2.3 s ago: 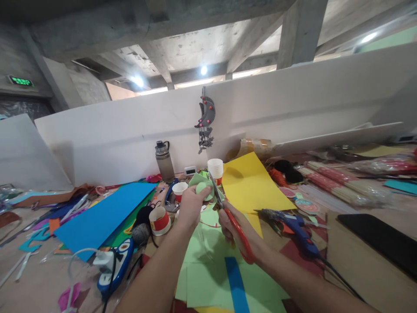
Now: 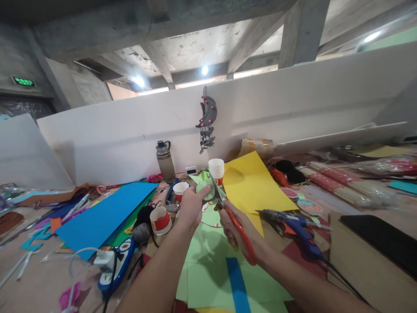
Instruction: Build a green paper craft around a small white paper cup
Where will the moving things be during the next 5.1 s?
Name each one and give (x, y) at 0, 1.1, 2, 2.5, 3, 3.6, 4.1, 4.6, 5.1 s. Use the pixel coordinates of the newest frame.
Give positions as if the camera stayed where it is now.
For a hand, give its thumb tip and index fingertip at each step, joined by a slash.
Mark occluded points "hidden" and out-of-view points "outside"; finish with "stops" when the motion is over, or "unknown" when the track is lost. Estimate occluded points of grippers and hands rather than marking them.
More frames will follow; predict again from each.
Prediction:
left hand: (216, 184)/(211, 183) (212, 186)/(210, 183) (209, 182)/(208, 184) (209, 183)/(207, 184) (210, 184)/(208, 186) (210, 185)/(207, 186) (208, 185)/(206, 185) (207, 186)/(205, 184) (210, 188)/(208, 187)

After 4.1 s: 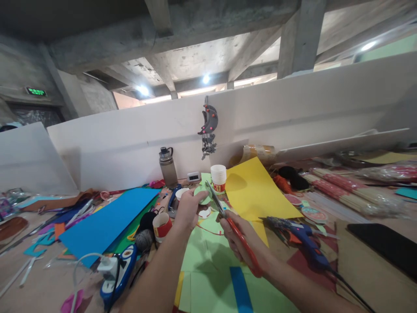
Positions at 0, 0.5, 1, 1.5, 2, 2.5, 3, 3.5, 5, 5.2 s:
green paper offcut: (206, 178) (205, 177) (206, 178) (206, 178) (205, 178) (200, 181) (200, 181) (211, 205) (207, 182) (207, 182)

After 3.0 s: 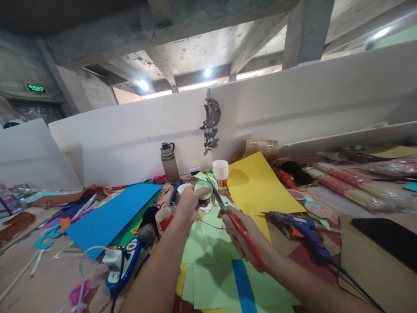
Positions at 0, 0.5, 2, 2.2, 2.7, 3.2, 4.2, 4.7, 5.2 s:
red and yellow handled scissors: (233, 220) (235, 216) (234, 216) (234, 216) (235, 214) (235, 209) (252, 231) stops
green paper circle: (203, 189) (203, 185) (207, 188) (206, 188) (202, 187) (204, 186) (224, 197) stops
green paper offcut: (202, 177) (212, 200) (209, 177) (209, 177) (222, 222) stops
left hand: (213, 188)/(207, 190) (210, 185)/(204, 186) (214, 185)/(210, 183) (214, 185)/(210, 182) (209, 183)/(206, 184) (209, 185)/(205, 186) (231, 200)/(225, 194) (229, 196)/(226, 201) (227, 195)/(222, 195)
right hand: (222, 209)/(222, 220) (223, 211)/(223, 215) (221, 213)/(219, 212) (221, 214)/(220, 213) (224, 207)/(225, 206) (230, 207)/(235, 203) (235, 194)/(229, 198) (236, 196)/(234, 201) (236, 196)/(234, 199)

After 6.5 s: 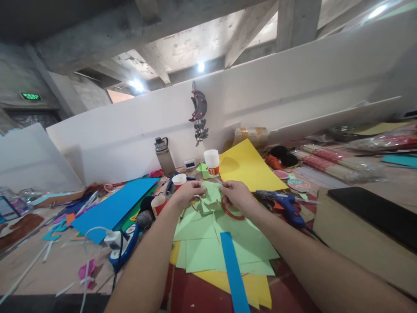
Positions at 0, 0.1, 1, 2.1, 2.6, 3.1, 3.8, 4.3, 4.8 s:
green paper circle: (207, 191) (207, 191) (202, 192) (192, 192) (189, 226) (198, 239) (199, 243) stops
green paper circle: (214, 191) (215, 191) (209, 195) hidden hidden hidden (211, 231) stops
blue hot glue gun: (283, 203) (283, 203) (283, 203) (279, 200) (280, 178) (260, 194) (232, 217) (229, 216) (228, 215)
left hand: (209, 189)/(205, 189) (210, 190)/(208, 190) (205, 190)/(200, 191) (193, 193)/(192, 191) (191, 222)/(195, 223) (196, 233)/(206, 237) (196, 237)/(204, 240) stops
right hand: (220, 188)/(219, 190) (221, 187)/(219, 189) (212, 192)/(212, 199) (278, 207)/(292, 208) (279, 192)/(278, 190) unknown

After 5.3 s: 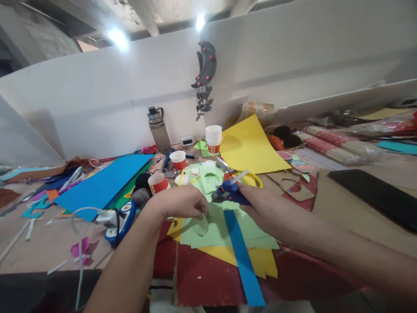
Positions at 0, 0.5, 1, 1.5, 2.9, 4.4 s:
right hand: (242, 204)/(237, 199) (245, 204)/(239, 200) (251, 208)/(247, 207) (248, 204)/(244, 203) (249, 206)/(245, 205) (247, 211)/(243, 208)

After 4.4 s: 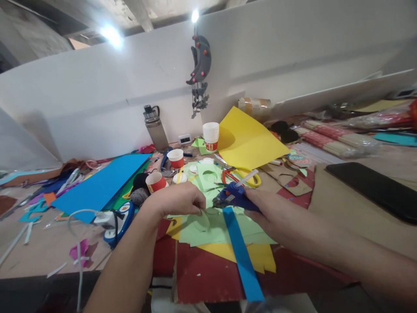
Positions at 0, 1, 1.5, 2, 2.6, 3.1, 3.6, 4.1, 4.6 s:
green paper circle: (202, 221) (202, 219) (199, 216) (199, 219) (200, 221) (194, 207) (198, 164) (202, 167) (202, 167)
green paper circle: (214, 209) (214, 209) (214, 209) (214, 209) (211, 204) (213, 200) (212, 171) (217, 167) (217, 166)
blue hot glue gun: (234, 196) (272, 182) (308, 164) (307, 171) (306, 180) stops
left hand: (200, 214)/(205, 215) (200, 212)/(203, 212) (199, 210)/(202, 211) (198, 212)/(202, 212) (197, 215)/(204, 215) (197, 204)/(202, 203) (198, 164)/(194, 164) (203, 165)/(197, 168) (204, 165)/(197, 167)
right hand: (245, 208)/(240, 204) (283, 191)/(280, 206) (323, 168)/(322, 184) (267, 174)/(271, 185) (222, 198)/(217, 198) (218, 192)/(218, 195) (217, 170)/(221, 172) (218, 167)/(220, 169) (218, 165)/(219, 168)

